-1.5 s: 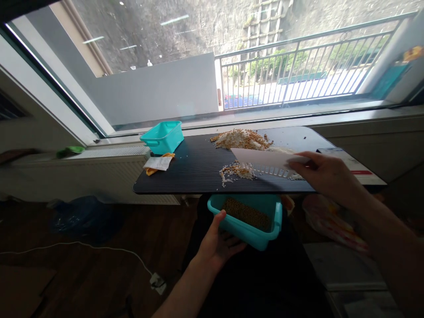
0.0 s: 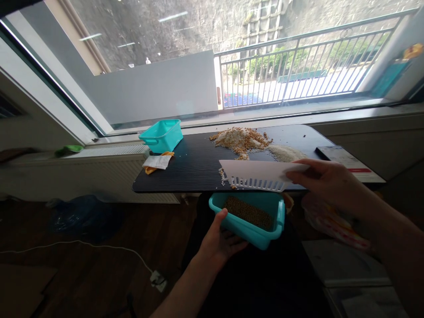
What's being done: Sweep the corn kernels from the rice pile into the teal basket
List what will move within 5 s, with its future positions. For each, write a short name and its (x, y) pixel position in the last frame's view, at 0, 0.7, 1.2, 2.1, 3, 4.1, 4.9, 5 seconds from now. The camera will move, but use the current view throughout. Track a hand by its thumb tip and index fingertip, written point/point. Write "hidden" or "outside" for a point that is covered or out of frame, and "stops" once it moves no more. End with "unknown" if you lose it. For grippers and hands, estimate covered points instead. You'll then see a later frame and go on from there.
white slotted plastic scraper: (257, 174) (255, 183) (249, 187) (262, 181) (275, 178) (258, 187) (248, 171) (247, 172)
left hand: (224, 208)/(234, 215) (223, 212)/(228, 215) (224, 213)/(230, 216) (226, 215)/(232, 217) (229, 215)/(236, 218) (223, 213)/(231, 216) stops
right hand: (284, 174)/(285, 173) (285, 189)/(282, 184) (279, 200)/(274, 194) (292, 195)/(289, 189) (302, 186)/(300, 182) (288, 188)/(285, 185) (274, 174)/(270, 170) (274, 175)/(270, 171)

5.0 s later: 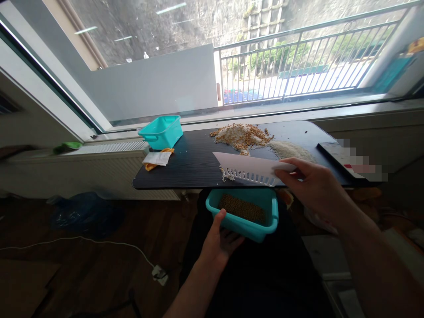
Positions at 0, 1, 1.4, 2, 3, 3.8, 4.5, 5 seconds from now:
white slotted plastic scraper: (249, 168) (253, 162) (249, 164) (250, 167) (252, 176) (250, 175) (285, 157) (272, 157)
small bunch of corn kernels and rice: (231, 172) (232, 171) (231, 173) (230, 175) (231, 179) (232, 177) (237, 164) (234, 166)
right hand: (277, 171)/(272, 167) (281, 164)/(276, 161) (278, 163)/(274, 161) (279, 168)/(274, 165) (281, 174)/(277, 173) (273, 176)/(271, 176) (310, 162)/(310, 159) (298, 161)/(294, 157)

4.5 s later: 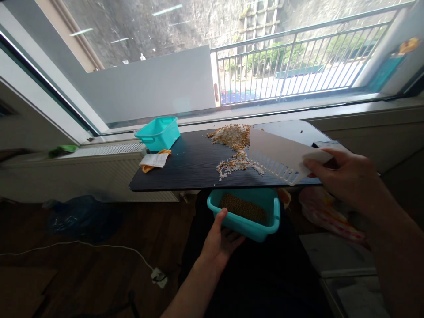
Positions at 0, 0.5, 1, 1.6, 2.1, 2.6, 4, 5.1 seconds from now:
white slotted plastic scraper: (280, 156) (267, 157) (261, 165) (246, 173) (285, 152) (273, 152) (273, 178) (268, 169)
small bunch of corn kernels and rice: (233, 164) (230, 166) (226, 168) (229, 178) (236, 165) (236, 165) (227, 168) (226, 169)
right hand: (304, 161)/(303, 158) (292, 161)/(288, 157) (287, 166)/(282, 163) (274, 174)/(269, 172) (313, 156)/(310, 154) (298, 155)/(295, 153) (305, 179)/(304, 175) (299, 173)/(295, 170)

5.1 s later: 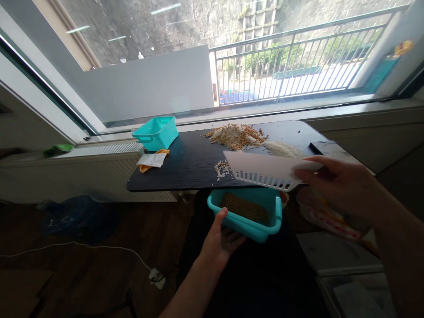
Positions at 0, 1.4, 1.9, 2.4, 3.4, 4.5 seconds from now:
white slotted plastic scraper: (265, 170) (261, 161) (263, 164) (260, 162) (254, 166) (239, 173)
right hand: (296, 173)/(292, 171) (284, 163)/(283, 158) (286, 165)/(285, 161) (282, 162)/(281, 158) (277, 165)/(275, 163) (255, 173)/(254, 170)

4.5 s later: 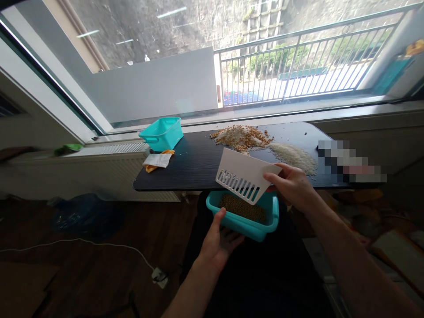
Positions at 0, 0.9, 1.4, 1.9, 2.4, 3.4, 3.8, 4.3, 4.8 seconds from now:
teal basket with corn kernels: (242, 213) (248, 214) (247, 214) (248, 215) (246, 215) (244, 214) (241, 213) (243, 213) (224, 211)
white slotted plastic scraper: (244, 175) (281, 160) (275, 169) (276, 151) (237, 155) (248, 165) (238, 172) (247, 173) (219, 178)
small bunch of corn kernels and rice: (230, 178) (234, 165) (233, 166) (235, 165) (232, 166) (231, 172) (231, 172) (232, 178) (228, 179)
left hand: (222, 207)/(230, 211) (227, 209)/(235, 214) (226, 209)/(234, 213) (227, 210)/(236, 214) (225, 210)/(235, 214) (224, 208)/(234, 214) (222, 208)/(231, 212) (224, 208)/(232, 213) (206, 210)/(215, 213)
right hand: (261, 175)/(260, 171) (303, 162)/(302, 158) (299, 169)/(298, 165) (299, 154)/(296, 150) (256, 149)/(253, 149) (274, 172)/(271, 169) (263, 175)/(258, 173) (277, 179)/(274, 175) (248, 181)/(245, 178)

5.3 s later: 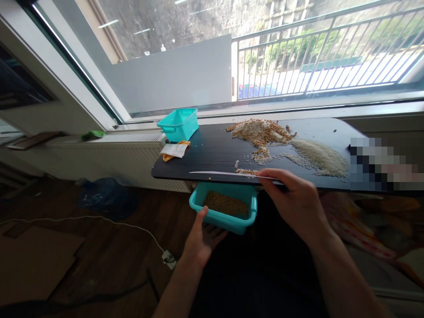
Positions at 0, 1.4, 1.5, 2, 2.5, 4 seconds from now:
teal basket with corn kernels: (224, 206) (255, 213) stops
white slotted plastic scraper: (229, 175) (257, 167) (255, 169) (254, 172) (255, 174) (273, 172)
left hand: (207, 206)/(214, 208) (232, 207)/(240, 212) stops
right hand: (260, 178)/(255, 175) (289, 171)/(284, 168) (288, 171)/(283, 168) (288, 174)/(283, 171) (292, 175)/(285, 173) (310, 175)/(305, 172)

